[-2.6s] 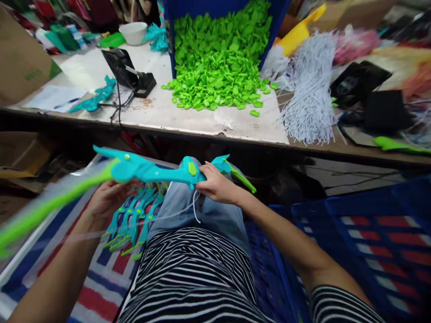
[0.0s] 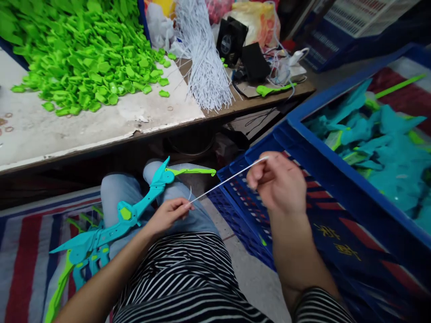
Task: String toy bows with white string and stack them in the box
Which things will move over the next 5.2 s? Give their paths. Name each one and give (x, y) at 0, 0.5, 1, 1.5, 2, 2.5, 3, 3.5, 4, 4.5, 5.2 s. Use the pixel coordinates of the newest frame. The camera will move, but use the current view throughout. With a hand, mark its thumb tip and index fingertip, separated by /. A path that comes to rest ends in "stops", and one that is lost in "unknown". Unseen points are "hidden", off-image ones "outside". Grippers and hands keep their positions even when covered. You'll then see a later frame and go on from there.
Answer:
teal and green toy bow: (125, 214) (125, 214) (125, 214) (125, 214) (126, 214) (132, 211) (121, 219) (105, 230) (151, 208) (145, 211) (150, 209)
white string: (226, 180) (179, 154) (224, 158) (218, 169) (216, 171) (206, 177) (122, 225) (98, 270) (90, 289) (95, 272) (99, 269)
left hand: (194, 204)/(194, 212) (187, 154)/(190, 164) (217, 154)/(218, 156) (207, 180)/(210, 177) (212, 177)/(214, 177) (209, 180)/(211, 181) (26, 262)/(30, 275) (63, 276)/(95, 250) (40, 298)/(71, 286) (5, 284)/(28, 278) (7, 285)/(21, 282)
right hand: (267, 151)/(259, 159) (182, 189)/(183, 191) (214, 170)/(216, 169) (214, 171)/(213, 171) (215, 174)/(213, 174) (202, 171)/(201, 168) unknown

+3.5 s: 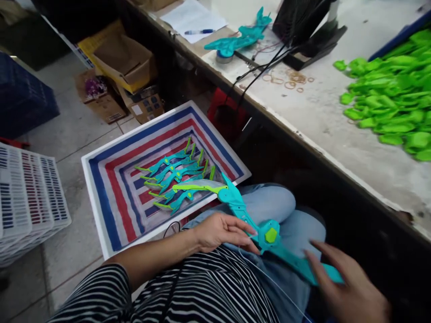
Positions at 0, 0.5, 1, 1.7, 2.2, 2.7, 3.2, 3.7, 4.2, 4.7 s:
teal and green toy bow: (271, 235) (262, 237) (266, 240) (267, 242) (266, 246) (268, 244) (268, 236) (287, 254) stops
white string: (273, 284) (240, 264) (243, 252) (244, 253) (248, 252) (246, 250) (255, 236) (245, 233) (248, 237) (257, 254)
left hand: (253, 241)/(254, 236) (214, 210)/(211, 215) (206, 171)/(204, 176) (202, 169)/(202, 174) (207, 166)/(207, 163) (210, 165)/(209, 164) (227, 170)/(229, 174) (219, 157)/(217, 158) (223, 160)/(216, 162) (222, 170)/(218, 168)
right hand: (307, 256)/(306, 239) (206, 188)/(200, 176) (219, 187)/(215, 172) (218, 186)/(216, 172) (217, 186)/(215, 172) (210, 167)/(209, 172) (263, 139)/(258, 142) (221, 164)/(216, 166) (220, 161)/(212, 154) (220, 163)/(215, 166)

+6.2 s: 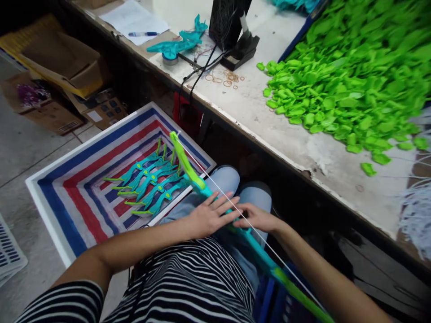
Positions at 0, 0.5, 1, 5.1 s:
teal and green toy bow: (239, 226) (145, 202) (141, 182) hidden
white string: (251, 226) (137, 175) (129, 171) hidden
left hand: (223, 219)/(239, 212) (132, 202)/(143, 187) (137, 184)/(137, 179) unknown
right hand: (230, 222)/(222, 216) (190, 138)/(185, 140) (184, 138)/(185, 129) outside

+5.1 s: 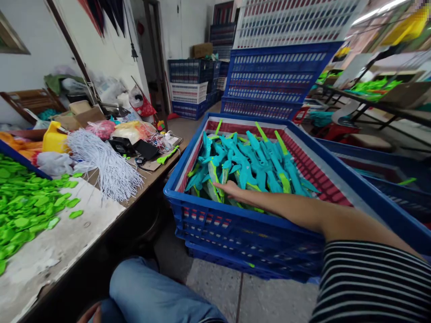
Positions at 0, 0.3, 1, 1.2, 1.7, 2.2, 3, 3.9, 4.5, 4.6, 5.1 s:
teal and green toy bow: hidden (231, 157) (201, 158) (189, 157) outside outside outside outside outside stops
teal and green toy bow: hidden (239, 162) (213, 154) (203, 157) outside outside outside stops
small green plastic cap: hidden hidden hidden hidden hidden hidden hidden (25, 297) outside stops
right hand: (213, 184)/(219, 185) (216, 164)/(219, 169) (180, 216)/(181, 187) (214, 175)/(215, 164) outside outside outside (24, 314)/(23, 307) outside outside outside

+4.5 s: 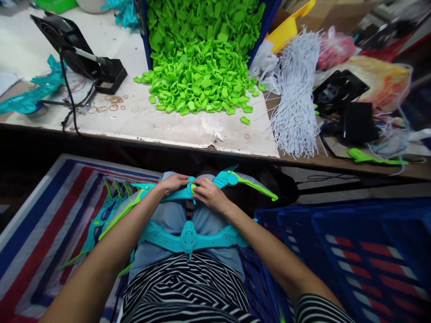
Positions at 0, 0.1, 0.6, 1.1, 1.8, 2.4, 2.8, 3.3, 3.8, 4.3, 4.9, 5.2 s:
small green plastic cap: (245, 120) (245, 120) (245, 120) (245, 120) (244, 118) (222, 136) (199, 190) (196, 190) (195, 194) (195, 189) (194, 183) (195, 183)
left hand: (194, 183)/(196, 183) (194, 183)/(196, 183) (193, 182)/(195, 184) (198, 182)/(192, 185) (190, 199)/(199, 187) (203, 187)/(197, 186) (199, 183)/(198, 182) (198, 182)/(198, 179) (198, 190)/(196, 184) (201, 191)/(195, 184) (186, 195)/(200, 189) (192, 223)/(192, 212)
right hand: (192, 195)/(190, 193) (192, 196)/(191, 194) (191, 192)/(190, 191) (191, 191)/(190, 173) (244, 118)/(242, 118) (221, 138)/(218, 133) (197, 195)/(195, 188) (194, 196)/(194, 191) (192, 197)/(192, 179) (192, 198)/(193, 179) (224, 131)/(222, 129) (228, 113)/(230, 108)

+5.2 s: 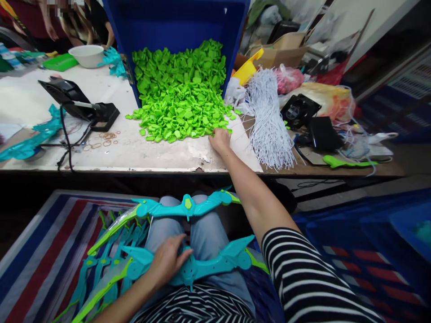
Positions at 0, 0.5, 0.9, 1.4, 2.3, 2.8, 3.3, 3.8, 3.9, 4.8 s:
teal and green toy bow: (187, 266) (191, 254) (191, 255) (193, 254) (191, 253) (193, 256) (189, 250) (191, 248) (191, 248) (187, 253)
small green plastic cap: (211, 134) (216, 178) (219, 156) (207, 178) (192, 260) (189, 265) hidden hidden hidden hidden
small green plastic cap: hidden hidden hidden hidden hidden hidden (197, 137) (207, 142) (206, 151) (189, 252)
left hand: (188, 249)/(188, 236) (195, 251)/(191, 236) (187, 273)/(195, 247) (197, 249)/(190, 249) (196, 253)/(189, 249) (198, 258)/(192, 252) (193, 271)/(196, 241) (192, 252)/(189, 229) (192, 249)/(189, 231) (193, 241)/(191, 243)
right hand: (211, 136)/(212, 132) (212, 176)/(210, 172) (214, 155)/(214, 155) (207, 184)/(205, 179) (189, 261)/(190, 247) (190, 261)/(191, 241) (197, 140)/(196, 136) (207, 145)/(204, 145) (209, 155)/(207, 156) (188, 259)/(185, 252)

